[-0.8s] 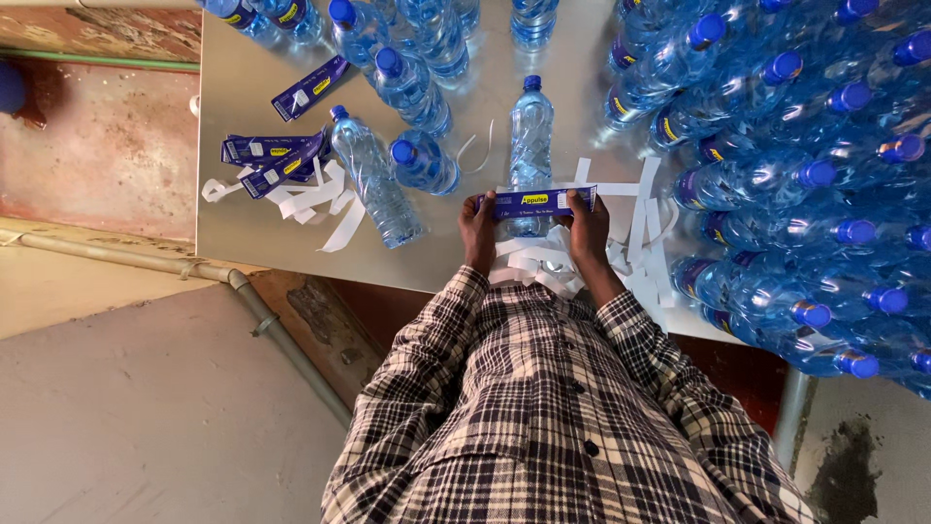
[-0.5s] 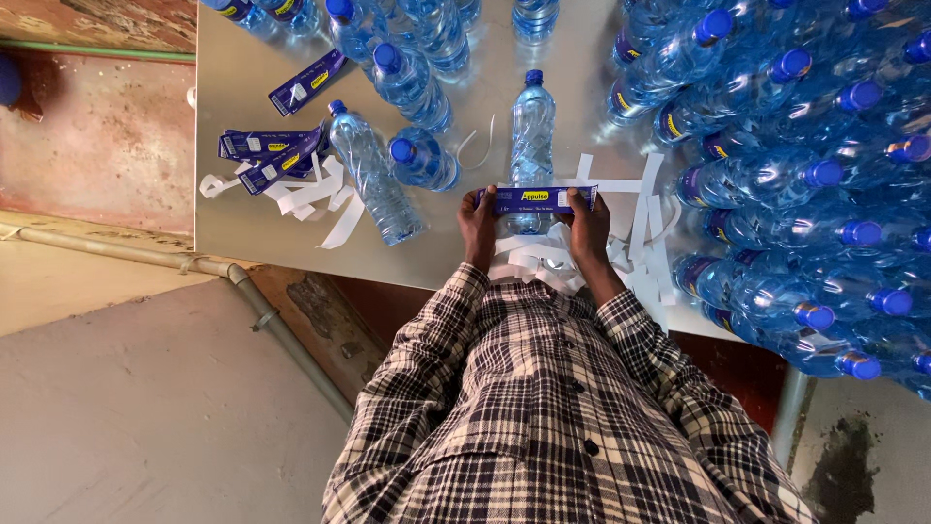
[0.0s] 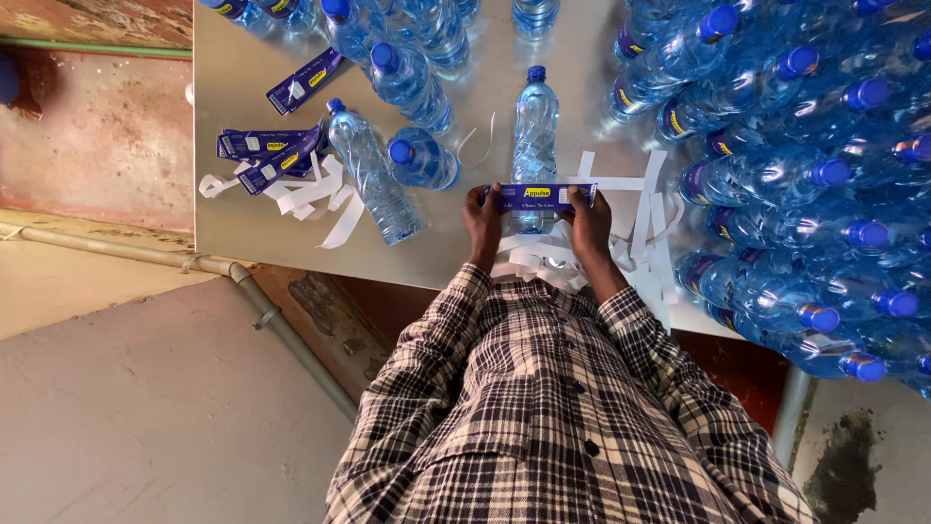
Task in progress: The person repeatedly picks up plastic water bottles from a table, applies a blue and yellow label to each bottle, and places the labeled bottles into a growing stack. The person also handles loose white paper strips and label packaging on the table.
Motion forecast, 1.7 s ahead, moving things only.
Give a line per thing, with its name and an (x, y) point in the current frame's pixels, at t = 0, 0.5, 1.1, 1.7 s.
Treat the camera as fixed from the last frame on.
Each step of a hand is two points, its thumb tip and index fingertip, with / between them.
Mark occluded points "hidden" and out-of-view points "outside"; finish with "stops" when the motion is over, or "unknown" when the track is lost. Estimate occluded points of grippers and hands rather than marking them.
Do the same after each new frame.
clear blue plastic water bottle: (535, 148) (530, 153) (515, 155) (529, 162)
blue and yellow label: (537, 196) (532, 197) (516, 193) (527, 198)
right hand: (568, 180)/(572, 183) (550, 179)/(554, 192) (542, 182)/(531, 175) (547, 169)/(532, 190)

